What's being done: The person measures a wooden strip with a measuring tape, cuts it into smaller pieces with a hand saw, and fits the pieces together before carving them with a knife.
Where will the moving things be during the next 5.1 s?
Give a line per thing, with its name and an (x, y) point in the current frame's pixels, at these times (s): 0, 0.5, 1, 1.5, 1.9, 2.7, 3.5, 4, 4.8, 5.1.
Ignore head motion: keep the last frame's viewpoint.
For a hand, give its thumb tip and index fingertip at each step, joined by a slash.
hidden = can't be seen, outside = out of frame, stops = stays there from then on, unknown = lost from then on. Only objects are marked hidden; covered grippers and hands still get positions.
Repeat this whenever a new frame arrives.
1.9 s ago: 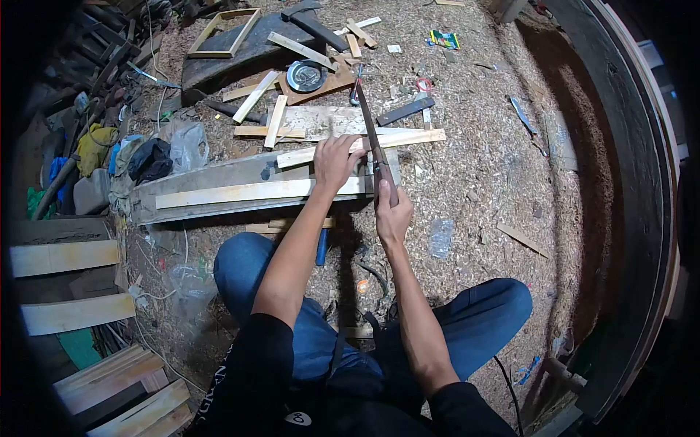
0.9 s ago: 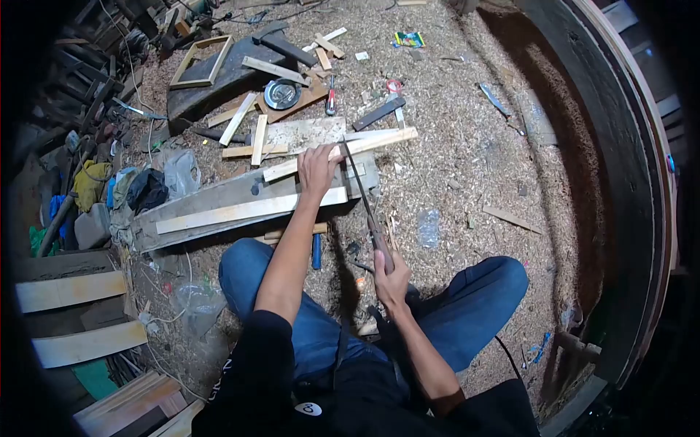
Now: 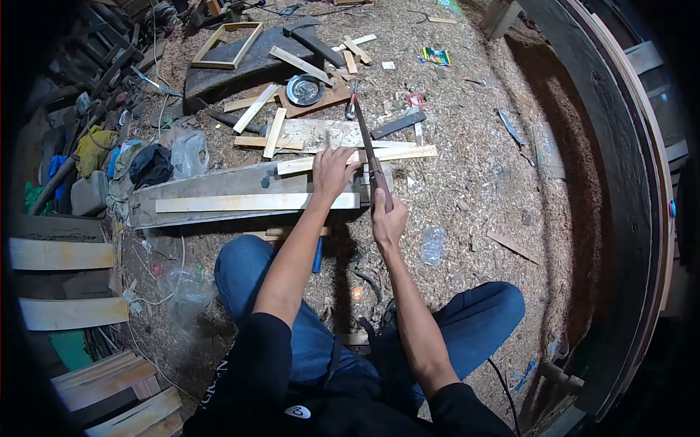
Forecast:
hand saw with brown handle: (370, 152) (370, 154) (369, 163) (398, 190) (374, 160) (374, 162) (379, 198) (381, 164) (369, 157) (375, 194)
right hand: (379, 189)/(378, 205) (381, 190)/(380, 208) (373, 198)/(373, 207) (399, 242)/(394, 251) (382, 192)/(382, 212) (386, 197)/(382, 212) (386, 238)/(385, 247) (386, 203)/(385, 220) (373, 199)/(373, 211) (377, 241)/(377, 246)

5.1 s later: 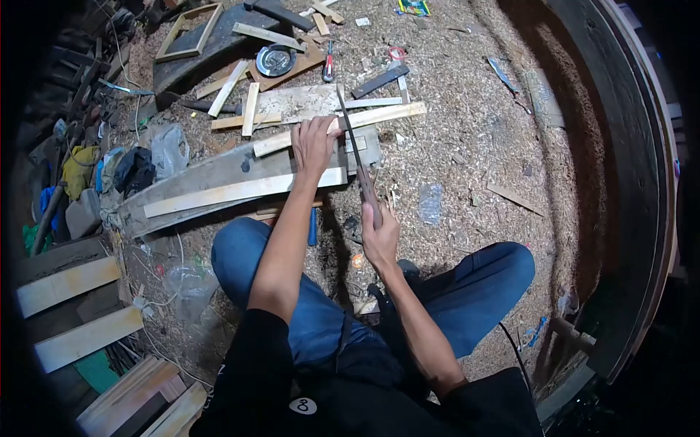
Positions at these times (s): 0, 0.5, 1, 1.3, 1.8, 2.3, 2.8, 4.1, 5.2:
hand saw with brown handle: (358, 158) (354, 125) (345, 118) (351, 136) (369, 179) (364, 187) (363, 184) (366, 184) (347, 117)
right hand: (366, 209)/(367, 213) (366, 166)/(368, 182) (360, 162)/(363, 176) (361, 183)/(362, 192) (379, 231)/(381, 237) (383, 239)/(384, 254) (384, 232)/(384, 251) (366, 233)/(372, 249) (361, 158)/(360, 175)

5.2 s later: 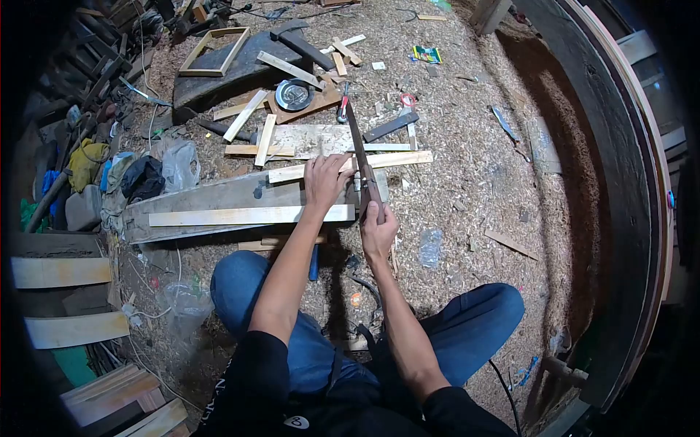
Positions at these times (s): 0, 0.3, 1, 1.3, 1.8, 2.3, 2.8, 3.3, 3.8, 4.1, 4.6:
hand saw with brown handle: (362, 161) (367, 159) (364, 161) (363, 166) (363, 182) (364, 222) (333, 226) (331, 205) (364, 154) (347, 165) (339, 164)
pale wooden strip: (350, 165) (351, 164) (350, 164) (351, 164) (352, 166) (333, 146) (303, 147) (268, 163) (255, 193) (253, 194) (248, 185)
left hand: (353, 171)/(349, 155) (352, 171)/(349, 154) (352, 170)/(348, 154) (352, 171)/(348, 155) (352, 170)/(348, 155) (327, 154)/(322, 138) (303, 160)/(298, 142) (273, 167)/(264, 162) (258, 200)/(251, 185) (262, 196)/(255, 183) (247, 193)/(239, 177)
right hand: (372, 200)/(369, 217) (376, 201)/(374, 218) (373, 200)/(371, 216) (370, 205)/(370, 217) (365, 226)/(366, 235) (378, 277)/(385, 289) (352, 284)/(358, 296) (348, 285)/(357, 289) (357, 202)/(373, 206) (357, 215)/(370, 206) (351, 209)/(369, 189)

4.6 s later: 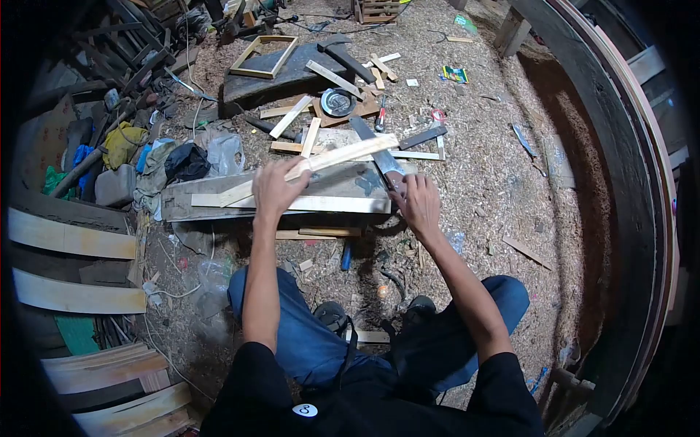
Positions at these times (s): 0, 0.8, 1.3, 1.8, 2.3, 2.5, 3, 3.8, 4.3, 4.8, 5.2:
hand saw with brown handle: (383, 160) (386, 160) (386, 160) (386, 160) (386, 160) (386, 160) (386, 160) (386, 160) (386, 160) (387, 167) (423, 177)
pale wooden strip: (307, 167) (378, 196) (386, 212) (385, 214) (388, 214) (389, 216) (382, 205) (382, 201) (381, 199) (365, 170) (372, 159)
left hand: (307, 173)/(299, 160) (375, 202)/(366, 196) (385, 221)/(373, 213) (384, 224)/(374, 215) (386, 219)/(372, 215) (384, 221)/(374, 213) (378, 209)/(367, 200) (384, 208)/(381, 190) (385, 211)/(383, 192) (369, 180)/(360, 163) (372, 168)/(364, 154)
right hand: (392, 198)/(408, 182) (389, 199)/(403, 198) (393, 218)/(408, 214) (392, 222)/(407, 215) (398, 223)/(410, 212) (398, 228)/(409, 211) (410, 218)/(414, 204) (395, 202)/(401, 191) (394, 204)/(401, 193) (410, 218)/(416, 201) (422, 206)/(426, 190)

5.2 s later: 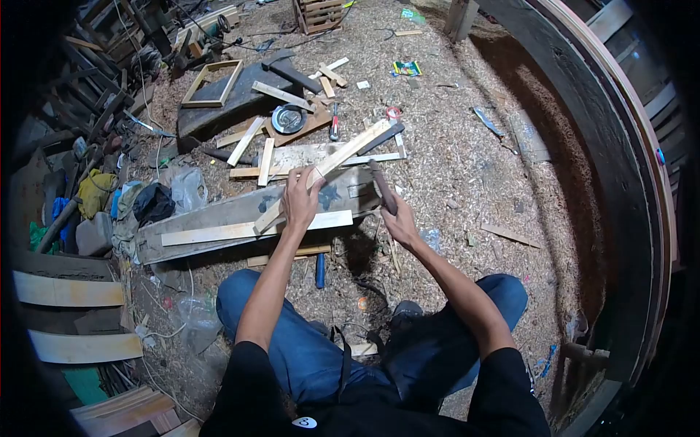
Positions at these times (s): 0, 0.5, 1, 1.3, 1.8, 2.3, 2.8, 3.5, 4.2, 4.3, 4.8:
hand saw with brown handle: (380, 180) (378, 167) (365, 172) (365, 170) (362, 171) (362, 178) (364, 171) (373, 170) (375, 184) (378, 194) (380, 167)
pale wooden strip: (320, 172) (351, 172) (351, 173) (349, 173) (348, 173) (351, 172) (351, 172) (361, 166) stops
left hand: (322, 181)/(312, 168) (357, 178)/(351, 163) (353, 180)/(347, 166) (353, 180)/(345, 166) (352, 179)/(345, 166) (352, 179)/(346, 166) (352, 178)/(346, 166) (361, 174)/(357, 159) stops
right hand: (382, 211)/(384, 193) (388, 205)/(393, 198) (375, 211)/(378, 207) (376, 211)/(378, 212) (376, 212)/(379, 213) (370, 223)/(372, 222) (371, 210)/(371, 214) (370, 212)/(371, 216) (369, 234)/(370, 241) (375, 245)/(375, 252) (379, 210)/(377, 215)

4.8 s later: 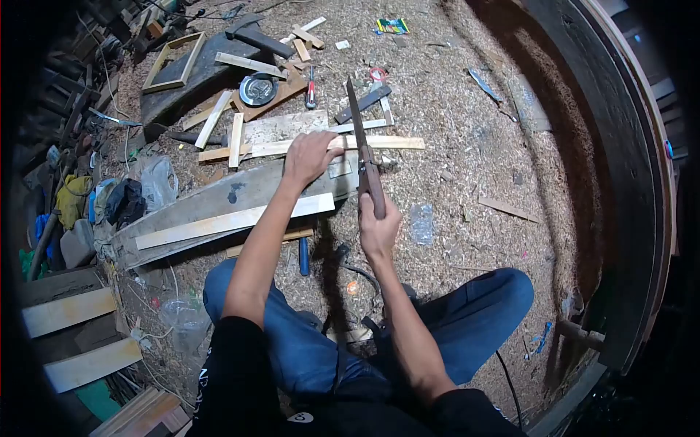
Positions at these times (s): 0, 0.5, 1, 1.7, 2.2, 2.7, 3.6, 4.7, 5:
hand saw with brown handle: (362, 147) (350, 147) (351, 192) (351, 156) (318, 147) stops
pale wooden strip: (337, 143) (337, 143) (341, 142) (288, 155) (293, 177) (325, 162) (336, 134) (325, 181) (329, 194)
short pale wooden strip: hidden hidden hidden (369, 159) (369, 159) (369, 151) (398, 116) (337, 150) (332, 152)
left hand: (342, 151)/(334, 136) (340, 150)/(334, 136) (340, 149)/(333, 137) (326, 158)/(322, 138) (337, 170)/(332, 150) (372, 157)/(368, 139) (357, 132)/(347, 110) (297, 135)/(297, 118) (306, 150)/(301, 137)
right hand: (363, 197)/(361, 202) (350, 189)/(350, 198) (350, 237)/(350, 243) (352, 209)/(366, 211) (342, 196)/(351, 191) (382, 168)/(384, 169) (420, 152)/(424, 138) (376, 200)/(352, 188) (367, 201)/(351, 190)

